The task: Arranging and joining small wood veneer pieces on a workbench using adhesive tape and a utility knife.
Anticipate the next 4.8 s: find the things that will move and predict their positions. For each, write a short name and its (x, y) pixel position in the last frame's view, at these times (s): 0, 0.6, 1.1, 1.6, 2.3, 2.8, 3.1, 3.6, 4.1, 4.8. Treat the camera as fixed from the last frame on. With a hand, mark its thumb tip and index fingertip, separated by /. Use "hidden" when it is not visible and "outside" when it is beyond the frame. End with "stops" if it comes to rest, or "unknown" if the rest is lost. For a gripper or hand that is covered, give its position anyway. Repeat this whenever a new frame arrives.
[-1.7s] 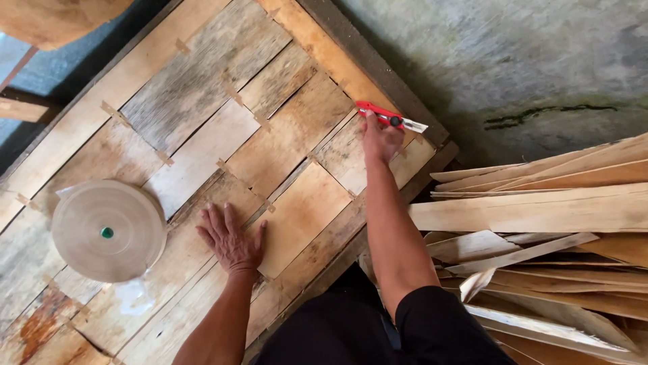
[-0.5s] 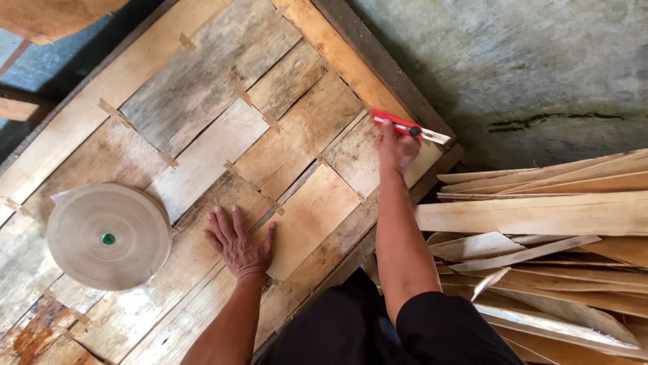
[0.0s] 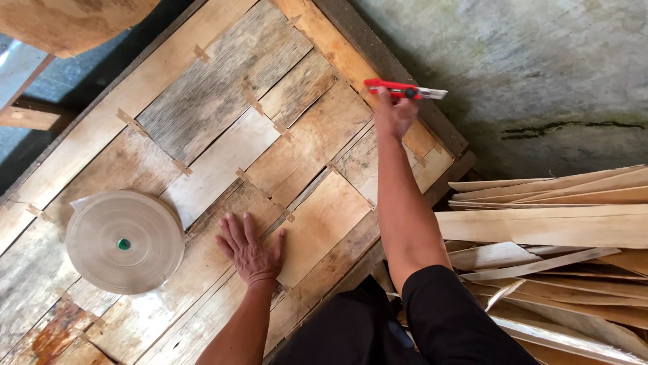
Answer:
red utility knife: (405, 90) (396, 91) (389, 93) (378, 82) (371, 67) (379, 68) (376, 69) (383, 74) (380, 67) (354, 100)
right hand: (382, 86)/(387, 90) (378, 92)/(378, 91) (371, 99)/(371, 94) (353, 74)/(359, 77) (351, 70)/(358, 72) (356, 74)/(356, 74) (353, 76)/(352, 77) (361, 80)/(364, 80) (360, 77)/(364, 75) (335, 114)/(337, 113)

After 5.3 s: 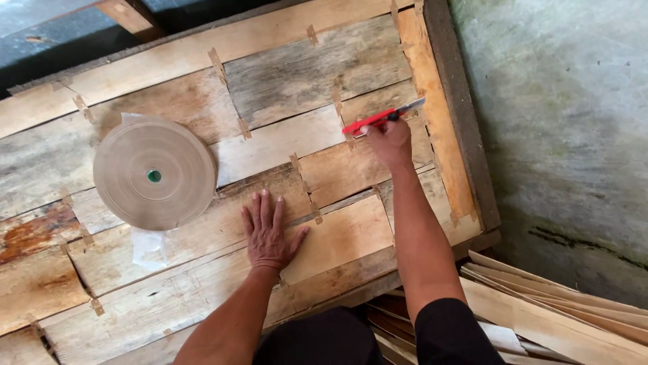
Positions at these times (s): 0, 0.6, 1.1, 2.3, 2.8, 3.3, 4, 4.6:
red utility knife: (384, 117) (383, 114) (388, 120) (372, 60) (368, 73) (367, 72) outside outside
right hand: (364, 127)/(365, 122) (363, 128)/(367, 125) (368, 131)/(370, 127) (350, 79)/(351, 76) (351, 92)/(356, 88) (355, 93)/(358, 89) (330, 15)/(336, 13) (328, 6)/(334, 5)

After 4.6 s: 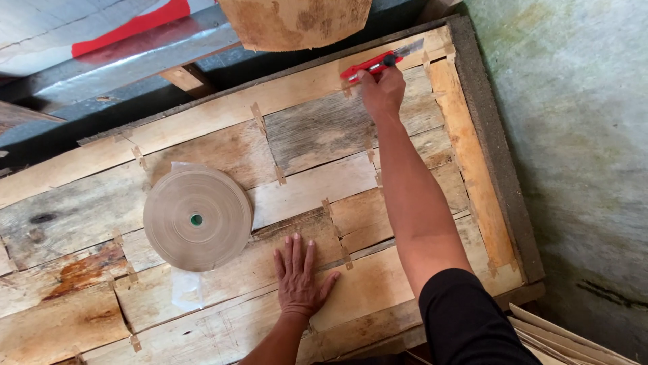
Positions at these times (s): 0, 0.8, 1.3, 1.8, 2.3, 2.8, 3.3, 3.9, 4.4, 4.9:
red utility knife: (381, 62) (382, 69) (383, 70) (370, 78) (359, 78) (289, 81) (289, 82) (279, 96) (286, 93) (278, 103)
right hand: (359, 74)/(364, 72) (362, 84)/(365, 82) (364, 89)/(367, 85) (359, 92)/(361, 86) (342, 99)/(348, 96) (269, 96)/(281, 96) (270, 98)/(281, 98) (270, 119)/(276, 111) (273, 116)/(280, 110) (275, 127)/(280, 118)

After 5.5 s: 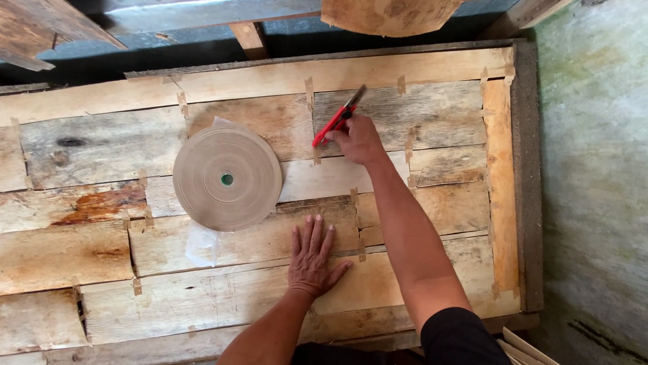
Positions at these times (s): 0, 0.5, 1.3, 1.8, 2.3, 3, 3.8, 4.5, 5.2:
red utility knife: (340, 116) (340, 129) (380, 162) (386, 167) (380, 178) (377, 195) (530, 164) (520, 130) (544, 116)
right hand: (328, 140)/(332, 133) (328, 154)/(333, 146) (367, 183)/(369, 180) (370, 187)/(373, 184) (367, 196)/(370, 192) (366, 215)/(368, 209) (508, 153)/(509, 154) (504, 126)/(509, 128) (525, 107)/(529, 114)

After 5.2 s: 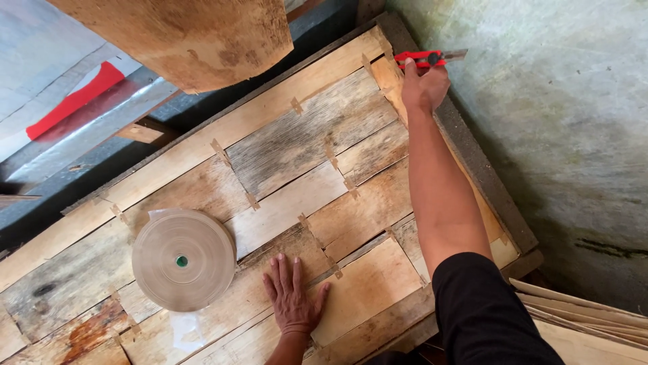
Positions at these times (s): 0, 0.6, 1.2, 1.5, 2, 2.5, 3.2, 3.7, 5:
red utility knife: (429, 58) (447, 60) (374, 85) (375, 83) (357, 69) (356, 65) (412, 75) (443, 94) (463, 129)
right hand: (409, 60)/(418, 63) (426, 69)/(427, 67) (381, 97)/(388, 80) (379, 94)/(389, 75) (364, 82)/(373, 66) (362, 80)/(370, 68) (404, 78)/(402, 73) (423, 100)/(423, 100) (442, 137)/(442, 138)

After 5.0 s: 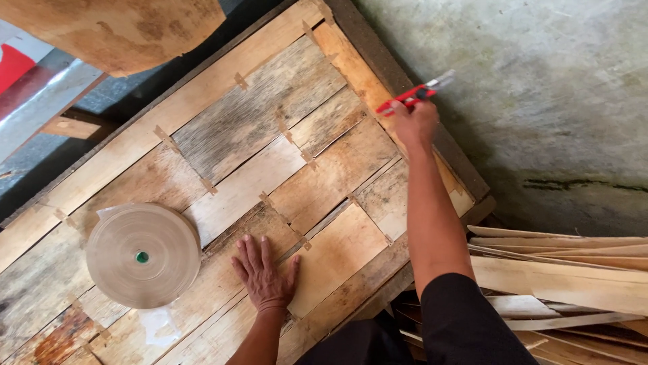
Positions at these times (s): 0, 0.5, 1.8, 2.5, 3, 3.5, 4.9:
red utility knife: (415, 94) (405, 101) (412, 210) (437, 116) (438, 113) (431, 121) (455, 165)
left hand: (298, 257)/(262, 235) (299, 257)/(263, 235) (302, 287)/(258, 259) (300, 280)/(260, 257) (301, 279)/(262, 256) stops
right hand: (396, 105)/(397, 105) (386, 108)/(390, 110) (387, 213)/(388, 215) (420, 111)/(422, 112) (422, 111)/(426, 115) (416, 119)/(419, 119) (436, 159)/(437, 163)

